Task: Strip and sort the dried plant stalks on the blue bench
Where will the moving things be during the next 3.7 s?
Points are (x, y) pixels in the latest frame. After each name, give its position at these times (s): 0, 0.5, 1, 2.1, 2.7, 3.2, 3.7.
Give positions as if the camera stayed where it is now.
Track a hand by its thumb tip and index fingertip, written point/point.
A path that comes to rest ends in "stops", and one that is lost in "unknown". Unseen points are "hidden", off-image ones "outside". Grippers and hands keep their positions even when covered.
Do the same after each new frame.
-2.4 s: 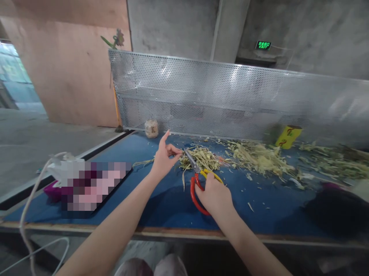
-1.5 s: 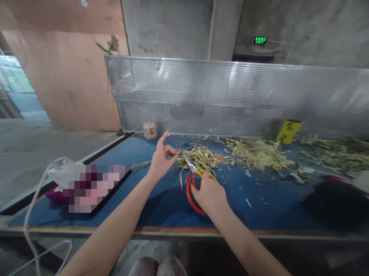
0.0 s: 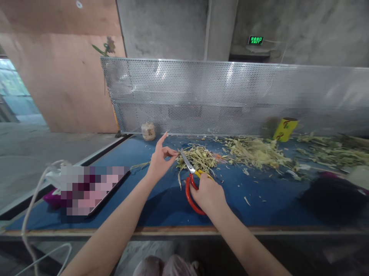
red and yellow scissors: (195, 179) (195, 180) (194, 180) (234, 155) (257, 187) stops
dried plant stalk: (178, 154) (178, 154) (179, 155) (176, 152) (179, 154) (180, 138) (182, 146)
left hand: (177, 156)/(166, 134) (176, 156)/(167, 134) (177, 157)/(169, 134) (175, 152)/(161, 135) (174, 155)/(172, 140) (169, 153)/(167, 140) (178, 153)/(178, 146)
right hand: (190, 180)/(200, 181) (190, 181)/(200, 181) (190, 181)/(200, 181) (230, 149)/(228, 160) (190, 159)/(191, 147) (183, 146)/(176, 143) (187, 148)/(179, 144)

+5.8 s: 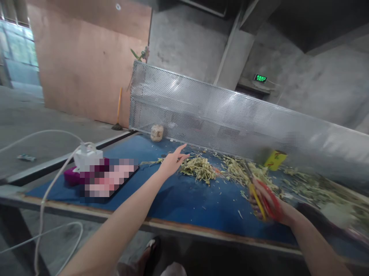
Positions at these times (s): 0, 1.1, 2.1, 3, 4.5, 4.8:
red and yellow scissors: hidden (196, 184) (198, 185) (200, 185) (236, 184) (243, 196)
dried plant stalk: (188, 157) (191, 159) (191, 158) (192, 158) hidden (190, 183)
left hand: (186, 156)/(186, 144) (189, 158)/(185, 142) (190, 155)/(190, 152) (193, 159)/(196, 162) (183, 160)/(186, 160) (168, 149)/(170, 145)

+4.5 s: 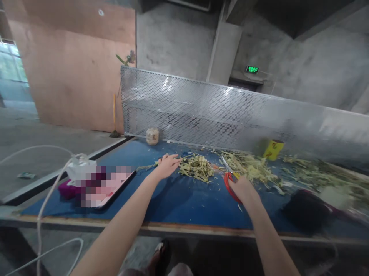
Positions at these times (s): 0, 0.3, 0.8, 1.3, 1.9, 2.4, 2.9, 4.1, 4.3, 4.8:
red and yellow scissors: (232, 179) (238, 190) stops
dried plant stalk: hidden (189, 183) (183, 176) (182, 164) (179, 169) (182, 167) (184, 164) (183, 155) (182, 161) (181, 158)
left hand: (179, 161)/(183, 161) (163, 152)/(165, 147) (167, 160)/(171, 146) (181, 158)/(179, 144) (184, 157)/(178, 149) (183, 158)/(174, 148) (185, 158)/(177, 151) (184, 159)/(170, 148) (182, 160)/(168, 147) (182, 161)/(167, 150)
right hand: (226, 176)/(232, 184) (228, 177)/(234, 178) (189, 168)/(187, 172) (175, 148)/(178, 156) (183, 159)/(181, 159) (182, 157)/(184, 162) (186, 155)/(189, 161) (185, 157)/(185, 159) (183, 160)/(184, 166) (183, 163)/(182, 165)

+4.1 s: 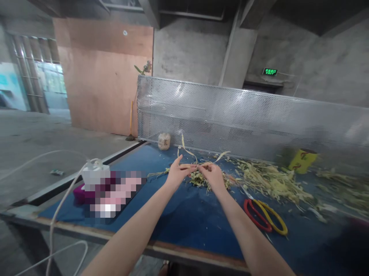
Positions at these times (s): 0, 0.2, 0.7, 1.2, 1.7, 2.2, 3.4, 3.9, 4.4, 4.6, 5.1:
dried plant stalk: (195, 163) (195, 169) (193, 166) (192, 164) (192, 168) (194, 169) (195, 163) (192, 165) (195, 175) (193, 169) (191, 173)
right hand: (198, 166)/(198, 168) (196, 169)/(196, 175) (195, 172)/(195, 175) (196, 175)/(194, 178) (200, 174)/(189, 168) (202, 170)/(198, 170) (203, 164)/(223, 147) (196, 172)/(210, 151) (196, 176)/(200, 161) (199, 175)/(197, 172) (196, 177)/(193, 179)

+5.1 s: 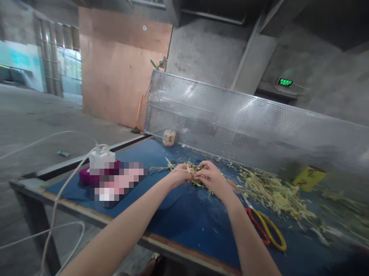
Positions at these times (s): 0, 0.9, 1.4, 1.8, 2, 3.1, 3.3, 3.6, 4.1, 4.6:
dried plant stalk: (193, 172) (197, 169) (208, 169) (207, 169) (205, 171) (206, 172) (205, 172) (206, 171) (207, 172) (207, 175)
left hand: (198, 179)/(197, 170) (204, 180)/(202, 172) (204, 175)/(202, 166) (206, 176)/(204, 167) (206, 178)/(204, 168) (204, 178)/(206, 165) (203, 178)/(205, 164) (205, 180)/(206, 165) (205, 180)/(204, 164) (205, 176)/(199, 159)
right hand: (197, 177)/(195, 178) (200, 172)/(196, 169) (203, 168)/(211, 158) (209, 163)/(215, 158) (208, 162)/(214, 157) (207, 167)/(206, 169) (207, 167)/(205, 168) (210, 163)/(208, 164) (212, 163)/(210, 164) (208, 167)/(207, 167)

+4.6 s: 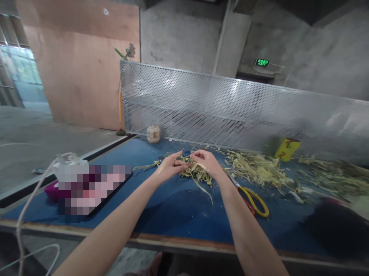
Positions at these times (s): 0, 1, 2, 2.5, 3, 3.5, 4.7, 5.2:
dried plant stalk: (191, 166) (181, 159) (183, 154) (183, 161) (184, 151) (177, 153) (179, 162) (181, 158)
left hand: (189, 167)/(183, 151) (183, 159)/(171, 147) (182, 160)/(172, 148) (184, 162)/(175, 150) (183, 160)/(176, 151) (175, 154)/(169, 150) (179, 160)/(175, 157) (177, 158)/(172, 156)
right hand: (190, 157)/(191, 158) (183, 168)/(183, 159) (182, 163)/(179, 159) (189, 159)/(190, 162) (189, 156)/(189, 158) (184, 157)/(183, 160) (181, 165)/(176, 159) (188, 156)/(183, 159)

